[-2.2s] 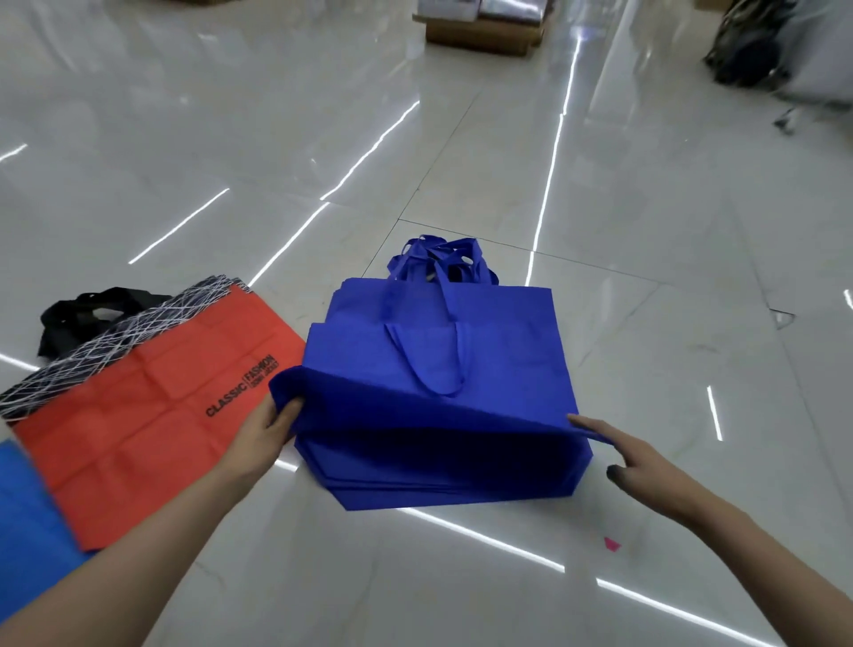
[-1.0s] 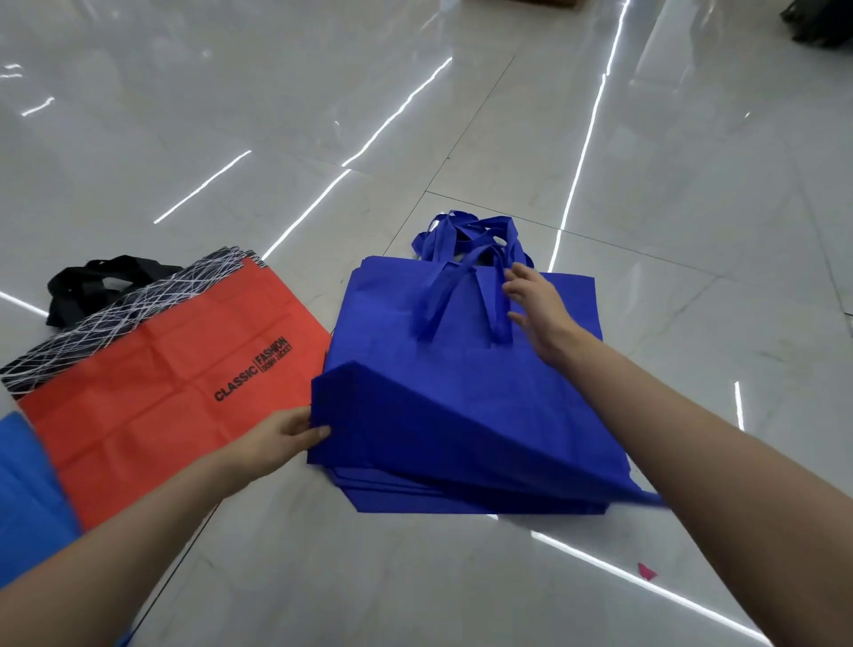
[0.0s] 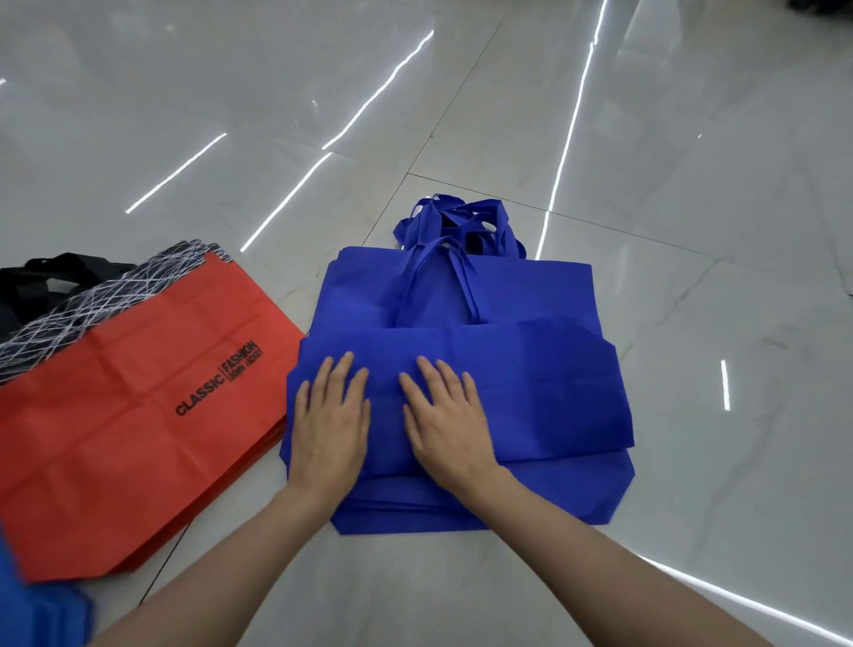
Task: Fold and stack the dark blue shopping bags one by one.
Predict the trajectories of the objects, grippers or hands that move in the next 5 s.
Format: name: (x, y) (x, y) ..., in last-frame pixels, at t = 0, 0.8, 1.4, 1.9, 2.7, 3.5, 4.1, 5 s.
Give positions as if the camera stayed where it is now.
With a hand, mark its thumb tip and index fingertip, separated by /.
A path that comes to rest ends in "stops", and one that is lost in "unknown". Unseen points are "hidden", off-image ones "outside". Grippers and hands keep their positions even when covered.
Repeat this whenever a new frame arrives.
dark blue shopping bag: (460, 398) (453, 446) (460, 449) (472, 451) (487, 395) (471, 404) (433, 432) (448, 435)
left hand: (361, 403)/(357, 379) (380, 400)/(363, 389) (383, 413)/(374, 396) (387, 430)/(374, 395) (369, 446)/(374, 408) (434, 377)/(409, 380) (428, 432)/(406, 402) (425, 446)/(412, 416)
right hand: (409, 409)/(411, 388) (521, 385)/(540, 385) (484, 317)/(488, 281) (528, 530)/(496, 466) (543, 452)/(522, 438) (543, 416)/(564, 405) (458, 407)/(460, 382) (531, 435)/(525, 410)

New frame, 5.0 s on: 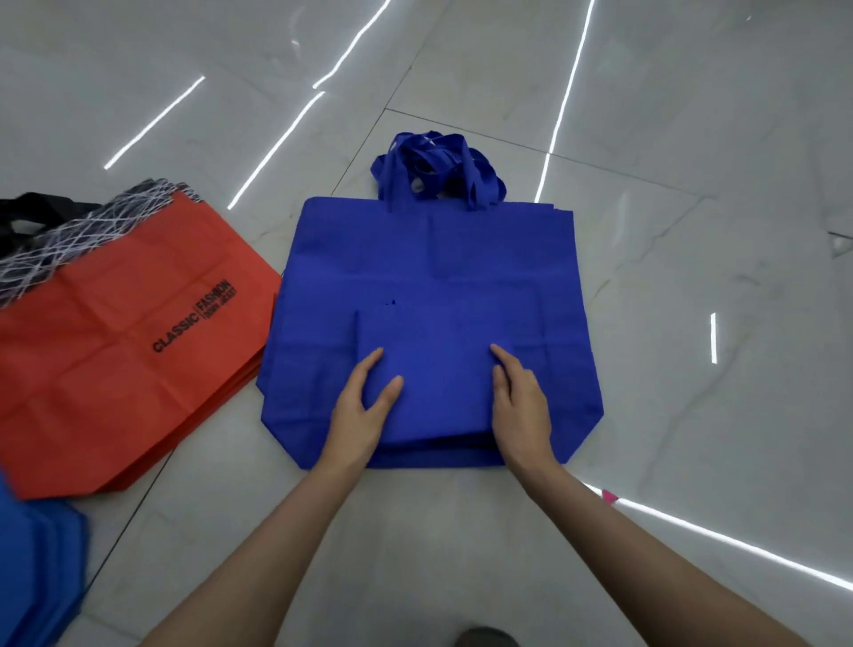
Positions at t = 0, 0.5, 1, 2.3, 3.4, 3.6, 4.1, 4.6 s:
dark blue shopping bag: (426, 374) (584, 397) (669, 442) (728, 440) stops
dark blue shopping bag: (429, 293) (429, 293) (429, 293) (438, 337) (441, 313) (436, 314) (427, 311) (425, 320)
left hand: (396, 375)/(384, 348) (552, 440)/(544, 391) (530, 467)/(544, 411) (313, 372)/(307, 392) (304, 313)/(284, 335) (301, 328)/(282, 341) (307, 342)/(307, 290) (352, 332)/(316, 308)
right hand: (499, 365)/(495, 343) (685, 438)/(688, 405) (703, 463)/(716, 431) (581, 370)/(579, 361) (581, 304)/(594, 328) (573, 300)/(593, 323) (514, 281)/(541, 258) (401, 330)/(401, 298)

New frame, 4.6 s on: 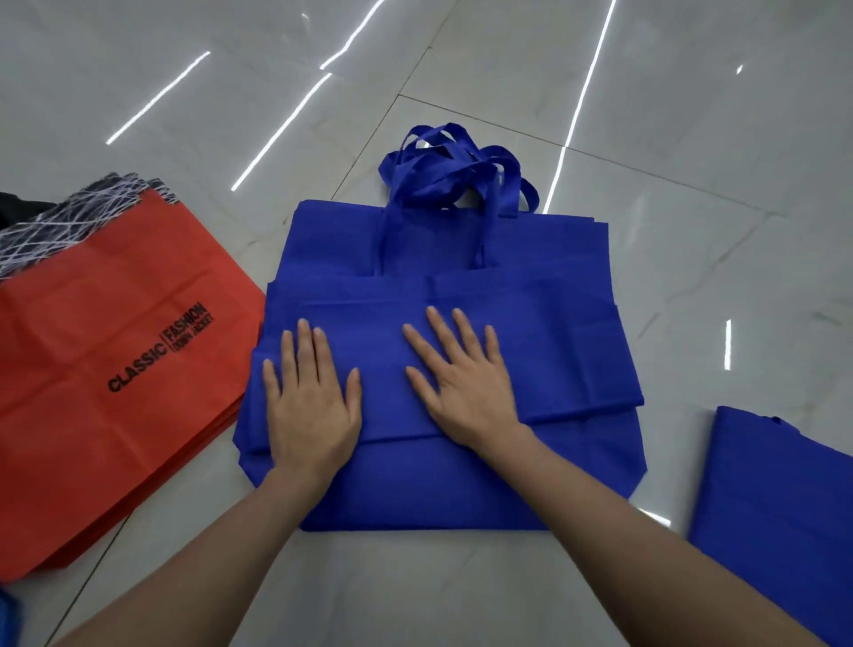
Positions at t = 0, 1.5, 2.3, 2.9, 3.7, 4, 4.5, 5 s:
dark blue shopping bag: (440, 360) (486, 467) (473, 470) (458, 458) (426, 475) (425, 474) (438, 388) (431, 369)
left hand: (352, 371)/(310, 337) (378, 436)/(368, 404) (345, 437)/(322, 449) (420, 394)/(378, 402) (334, 468)/(418, 466) (287, 491)/(400, 460) (371, 462)/(375, 446) (357, 378)/(319, 421)
right hand: (411, 370)/(411, 328) (530, 333)/(534, 283) (528, 534)/(494, 473) (558, 473)/(505, 431) (524, 495)/(455, 439) (505, 525)/(442, 476) (477, 476)/(471, 447) (487, 369)/(516, 412)

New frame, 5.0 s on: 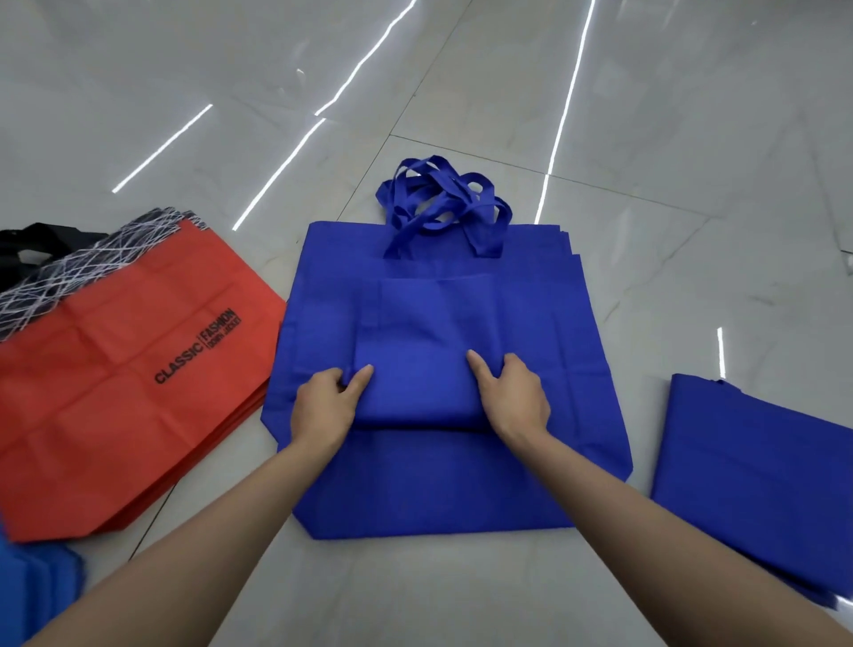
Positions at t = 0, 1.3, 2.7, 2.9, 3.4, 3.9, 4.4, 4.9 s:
dark blue shopping bag: (426, 354) (432, 368) (449, 391) (536, 393) (762, 469) (750, 470) (762, 473) (790, 470)
left hand: (365, 362)/(335, 396) (406, 381)/(403, 352) (423, 407)/(402, 369) (501, 413)/(476, 363) (711, 478)/(698, 419) (741, 503)/(699, 435) (733, 484)/(716, 429) (495, 532)/(472, 475)
right hand: (473, 349)/(499, 384) (450, 358)/(465, 341) (525, 399)/(533, 356) (615, 429)/(632, 379) outside (757, 468)/(780, 435) (793, 471)/(786, 435) (528, 537)/(526, 502)

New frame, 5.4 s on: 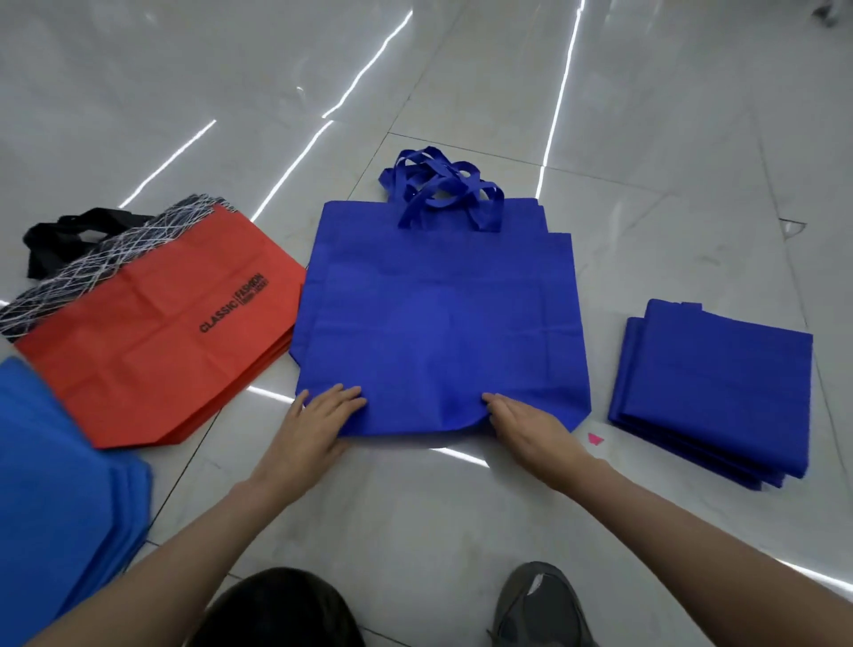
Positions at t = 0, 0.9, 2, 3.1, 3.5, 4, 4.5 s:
dark blue shopping bag: (440, 334) (449, 319) (453, 361) (456, 374) (462, 363) (471, 350) (471, 354)
left hand: (341, 449)/(361, 403) (304, 343)/(308, 327) (382, 340)/(376, 328) (390, 336)/(383, 318) (395, 344)/(390, 323) (399, 349)/(391, 317) (401, 352)/(392, 320)
right hand: (492, 412)/(482, 384) (577, 295)/(578, 313) (428, 359)/(425, 326) (474, 294)/(514, 262) (488, 252)/(490, 229) (521, 258)/(516, 258) (469, 369)/(461, 323)

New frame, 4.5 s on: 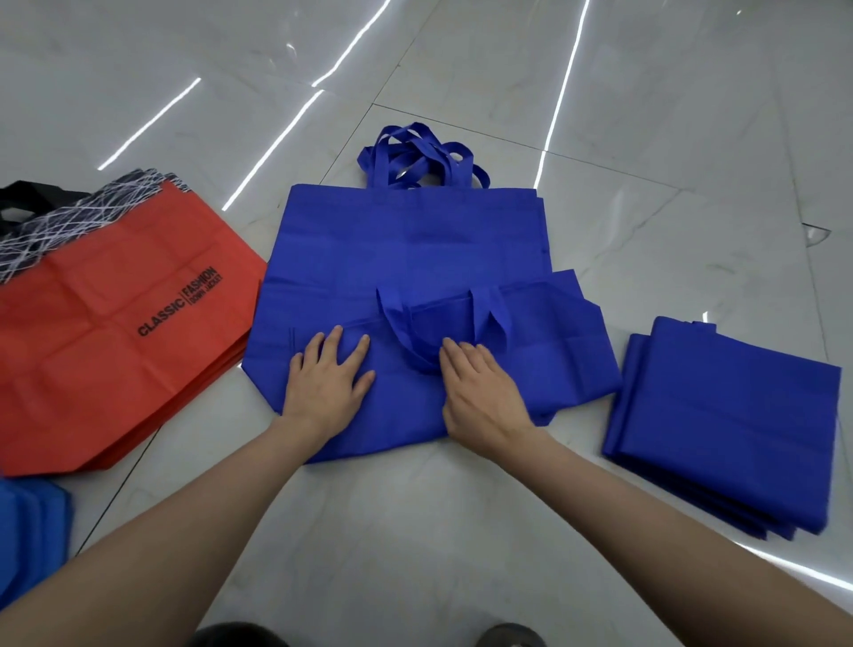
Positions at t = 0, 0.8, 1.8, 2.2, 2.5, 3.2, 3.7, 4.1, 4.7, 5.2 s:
dark blue shopping bag: (453, 367) (451, 370) (415, 404) (412, 408) (413, 403) (423, 318) (421, 327) (425, 326) (410, 374) (405, 373)
left hand: (371, 366)/(364, 328) (370, 371)/(352, 346) (361, 356)/(360, 375) (326, 423)/(387, 383) (358, 412)/(383, 380) (379, 329)/(344, 349) (402, 339)/(394, 310) (402, 340)/(395, 311) (387, 370)/(378, 350) (390, 376)/(377, 349)
right hand: (448, 391)/(441, 337) (468, 413)/(465, 378) (486, 411)/(439, 368) (459, 443)/(435, 380) (466, 443)/(448, 391) (479, 329)/(480, 358) (413, 337)/(417, 309) (452, 353)/(462, 319) (436, 339)/(478, 304) (417, 357)/(417, 329)

